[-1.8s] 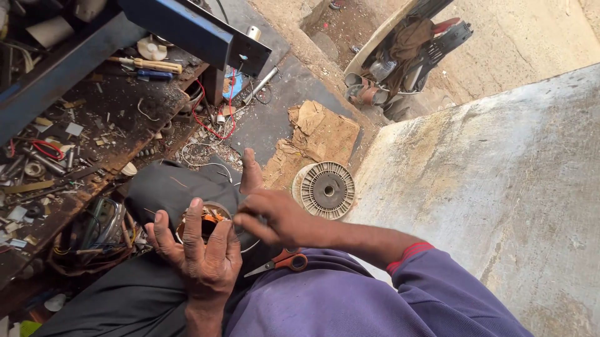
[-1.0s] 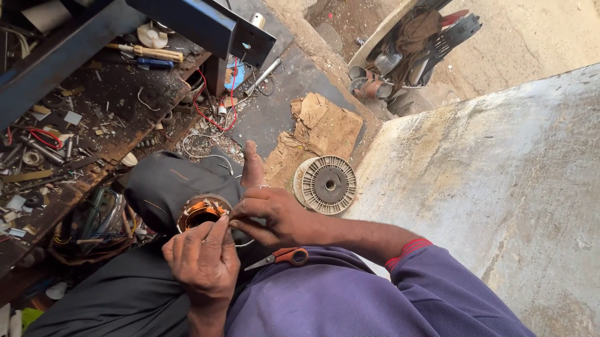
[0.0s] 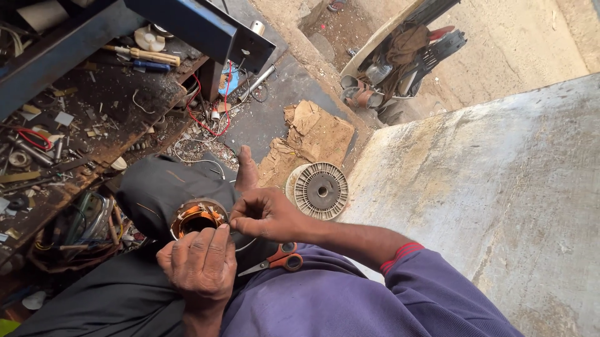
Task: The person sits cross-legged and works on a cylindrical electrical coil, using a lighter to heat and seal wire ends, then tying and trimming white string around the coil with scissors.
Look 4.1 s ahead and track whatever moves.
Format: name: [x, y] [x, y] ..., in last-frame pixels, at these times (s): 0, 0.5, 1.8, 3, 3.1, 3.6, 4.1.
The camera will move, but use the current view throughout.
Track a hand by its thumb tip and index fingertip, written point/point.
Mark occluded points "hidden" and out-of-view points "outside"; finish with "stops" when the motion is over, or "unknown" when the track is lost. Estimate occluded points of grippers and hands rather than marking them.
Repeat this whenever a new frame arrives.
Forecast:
cylindrical copper-wound coil with white leads: [200, 223] [198, 221] [197, 210] [203, 207] stops
left hand: [229, 234]/[224, 226] [224, 230]/[218, 224] [218, 224]/[209, 219] [221, 218]/[212, 216] stops
right hand: [236, 226]/[233, 224] [239, 230]/[227, 209] [227, 221]/[218, 215] [230, 212]/[231, 209] [229, 212]/[231, 209] [227, 213]/[227, 208] [227, 217]/[227, 207]

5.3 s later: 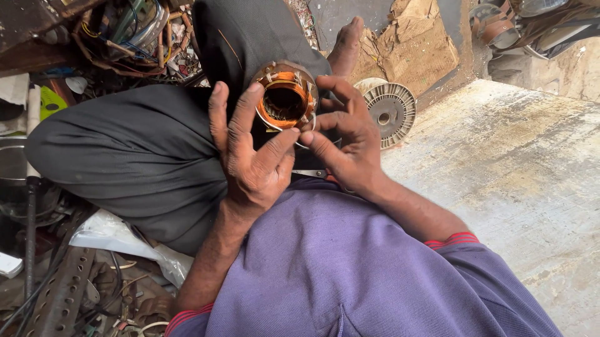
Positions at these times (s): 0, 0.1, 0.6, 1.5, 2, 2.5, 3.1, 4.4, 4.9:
left hand: [293, 131]/[295, 129] [292, 131]/[295, 129] [294, 130]/[290, 132] [290, 130]/[295, 140] [295, 135]/[287, 136] [279, 149]/[267, 145] [285, 138]/[278, 137] [278, 139]/[279, 136] [288, 144]/[271, 136]
right hand: [305, 140]/[307, 129] [307, 139]/[308, 129] [303, 149]/[305, 136] [315, 125]/[314, 122] [311, 125]/[314, 118] [307, 113]/[314, 104] [309, 124]/[317, 109] [300, 123]/[300, 120] [302, 120]/[300, 116]

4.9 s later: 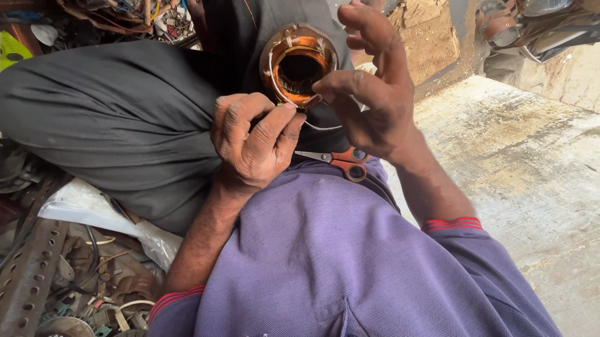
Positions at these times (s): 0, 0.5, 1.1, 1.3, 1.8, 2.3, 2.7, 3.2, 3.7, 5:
left hand: [306, 116]/[290, 105] [299, 111]/[289, 103] [299, 111]/[289, 103] [298, 111]/[289, 104] [296, 110]/[306, 98] [290, 121]/[288, 112] [248, 146]/[227, 138] [246, 128]/[238, 125] [310, 114]/[304, 114] [305, 108]/[294, 103]
right hand: [322, 91]/[322, 86] [330, 99]/[341, 88] [306, 110]/[319, 107] [314, 120]/[328, 114] [306, 114]/[321, 107] [306, 115]/[317, 97] [314, 116]/[316, 97] [312, 110]/[316, 91] [332, 93]/[343, 83] [341, 78]/[349, 72]

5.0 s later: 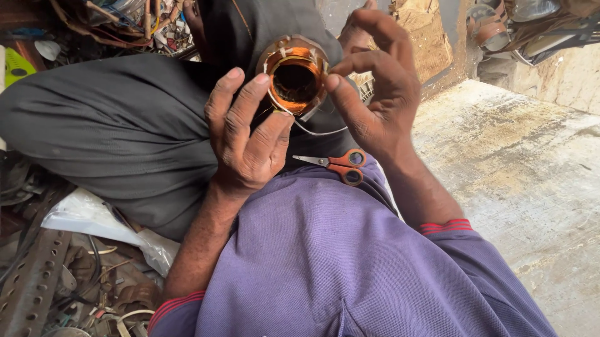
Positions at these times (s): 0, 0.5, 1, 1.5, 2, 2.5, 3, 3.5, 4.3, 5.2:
cylindrical copper-wound coil with white leads: [293, 76] [294, 76] [294, 82] [291, 83] [291, 85] [300, 92] [304, 96] [295, 86] stops
left hand: [296, 114]/[285, 109] [305, 117]/[294, 110] [282, 103]/[259, 62] [274, 97]/[258, 55] [284, 92]/[250, 55] [288, 99]/[269, 75] [282, 55]/[275, 19] [94, 62]/[53, 35] [205, 127]/[196, 116] [123, 141]/[110, 135]
right hand: [329, 84]/[337, 78] [315, 88]/[327, 67] [309, 91]/[317, 49] [313, 76]/[304, 52] [314, 82]/[301, 48] [319, 88]/[304, 62] [340, 68]/[334, 56] [395, 44]/[398, 19] [339, 116]/[347, 102] [338, 116]/[339, 113]

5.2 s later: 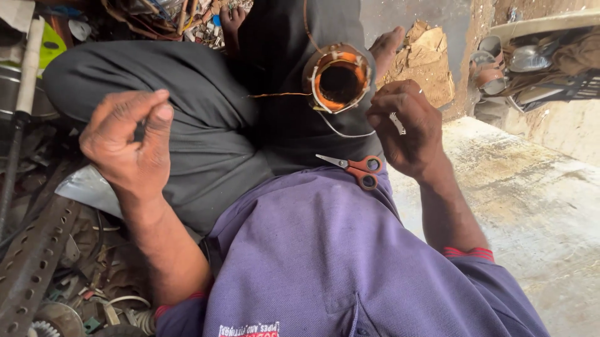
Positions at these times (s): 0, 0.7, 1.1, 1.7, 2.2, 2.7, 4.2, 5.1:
cylindrical copper-wound coil with white leads: [339, 78] [339, 78] [335, 82] [337, 76] [338, 77] [334, 80] [351, 89] [351, 89]
left hand: [171, 103]/[159, 95] [203, 123]/[189, 114] [301, 109]/[294, 104] [290, 93]/[283, 100] [296, 78]/[288, 81] [306, 121]/[299, 121] [299, 145]/[296, 122] [215, 1]/[219, 6]
right hand: [371, 114]/[375, 110] [395, 103]/[411, 85] [314, 107]/[323, 98] [325, 105]/[329, 95] [334, 105]/[336, 98] [330, 109]/[332, 100] [394, 147]/[401, 144] [397, 100]/[398, 69]

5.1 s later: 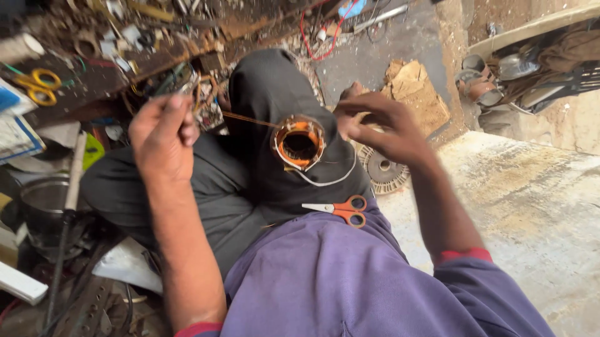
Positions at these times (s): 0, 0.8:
left hand: [183, 100]/[188, 101] [165, 133]/[171, 129]
right hand: [345, 134]/[342, 108] [471, 40]/[467, 52]

